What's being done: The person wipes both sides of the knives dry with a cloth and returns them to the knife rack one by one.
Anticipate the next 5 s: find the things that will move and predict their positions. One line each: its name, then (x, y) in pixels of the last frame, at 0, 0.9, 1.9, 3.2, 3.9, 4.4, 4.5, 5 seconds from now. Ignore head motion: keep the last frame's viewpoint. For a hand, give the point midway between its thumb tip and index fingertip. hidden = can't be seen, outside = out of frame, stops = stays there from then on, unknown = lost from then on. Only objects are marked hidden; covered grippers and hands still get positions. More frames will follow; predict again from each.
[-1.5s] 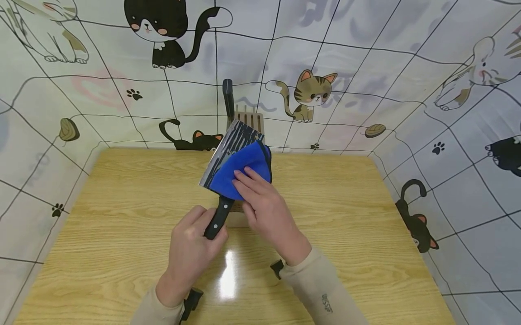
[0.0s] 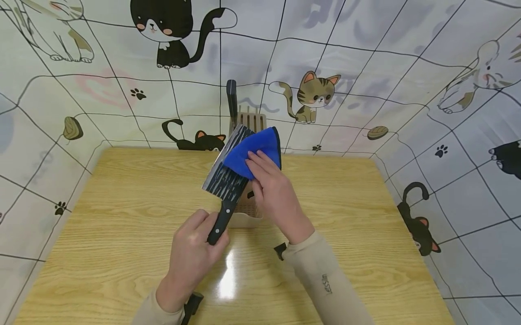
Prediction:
blue cloth with black trim: (256, 154) (260, 147) (239, 177) (249, 160) (235, 178) (243, 165) (244, 163) (238, 174)
right hand: (253, 167) (257, 161) (231, 197) (240, 178) (223, 196) (231, 179) (231, 177) (225, 191)

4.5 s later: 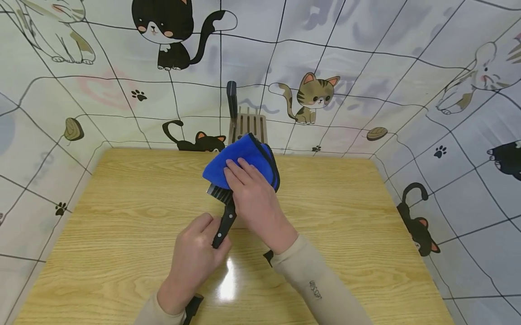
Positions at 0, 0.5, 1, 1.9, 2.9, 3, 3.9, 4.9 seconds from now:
blue cloth with black trim: (244, 163) (238, 174) (244, 170) (256, 149) (254, 150) (255, 148) (263, 146) (251, 159)
right hand: (231, 177) (225, 192) (232, 184) (248, 158) (248, 159) (250, 156) (258, 158) (246, 172)

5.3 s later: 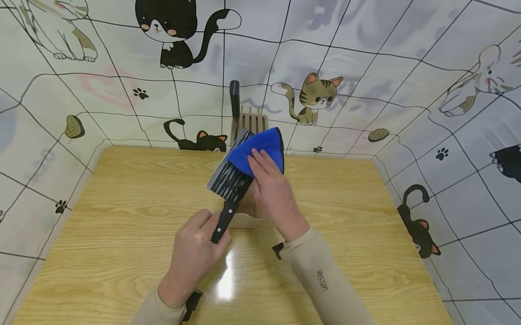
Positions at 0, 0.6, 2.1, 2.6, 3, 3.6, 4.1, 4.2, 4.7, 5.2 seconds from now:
blue cloth with black trim: (258, 153) (242, 175) (252, 160) (241, 174) (250, 163) (256, 155) (245, 171) (243, 174) (253, 159) (256, 146)
right hand: (254, 164) (236, 192) (246, 175) (233, 190) (244, 176) (252, 169) (241, 188) (239, 190) (249, 172) (253, 157)

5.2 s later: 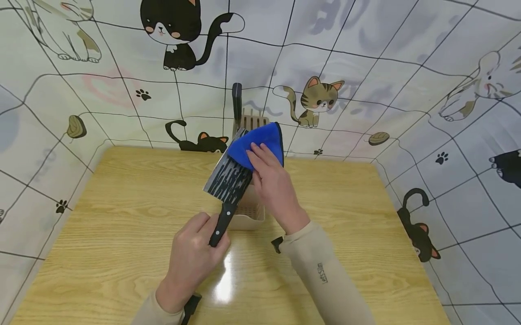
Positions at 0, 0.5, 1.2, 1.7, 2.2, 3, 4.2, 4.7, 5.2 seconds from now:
blue cloth with black trim: (258, 148) (247, 171) (249, 179) (247, 187) (239, 202) (245, 186) (246, 183) (249, 170) (248, 173)
left hand: (225, 228) (225, 221) (228, 221) (228, 221) (229, 217) (225, 217) (227, 214) (230, 217) (232, 217)
right hand: (255, 159) (242, 187) (245, 195) (241, 206) (229, 225) (242, 203) (242, 200) (248, 187) (251, 191)

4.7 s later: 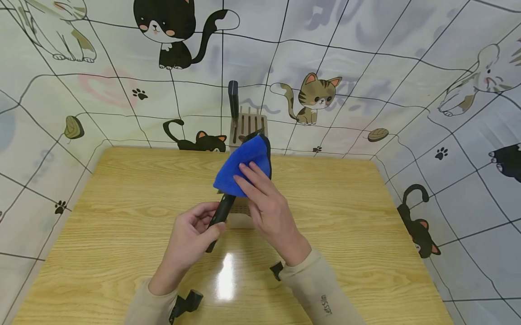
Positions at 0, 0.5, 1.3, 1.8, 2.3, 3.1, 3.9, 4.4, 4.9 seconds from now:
black-handled cleaver: (237, 177) (237, 177) (239, 186) (237, 186) (232, 175) (229, 172) (226, 168) (227, 168) (233, 172)
blue cloth with black trim: (246, 168) (245, 171) (258, 165) (263, 154) (252, 161) (239, 174) (228, 197) (227, 200) (234, 188)
left hand: (228, 216) (229, 215) (228, 223) (224, 221) (222, 209) (221, 205) (216, 203) (216, 199) (221, 212)
right hand: (245, 185) (247, 189) (262, 166) (267, 150) (254, 164) (238, 189) (225, 219) (227, 220) (236, 205)

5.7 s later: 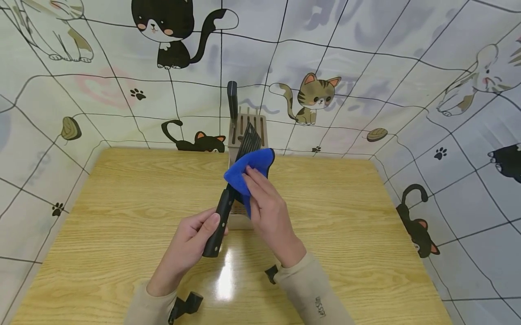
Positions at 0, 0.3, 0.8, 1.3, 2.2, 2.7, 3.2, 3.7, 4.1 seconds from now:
black-handled cleaver: (236, 180) (234, 177) (233, 177) (232, 180) (232, 184) (234, 185) (231, 182) (226, 179) (221, 175)
blue cloth with black trim: (249, 175) (244, 176) (243, 179) (246, 172) (260, 154) (263, 149) (249, 150) (235, 160) (229, 170)
left hand: (226, 218) (224, 215) (226, 214) (222, 218) (221, 224) (222, 229) (222, 219) (216, 216) (211, 214)
right hand: (250, 183) (244, 191) (243, 193) (247, 182) (262, 151) (266, 144) (248, 156) (233, 173) (228, 184)

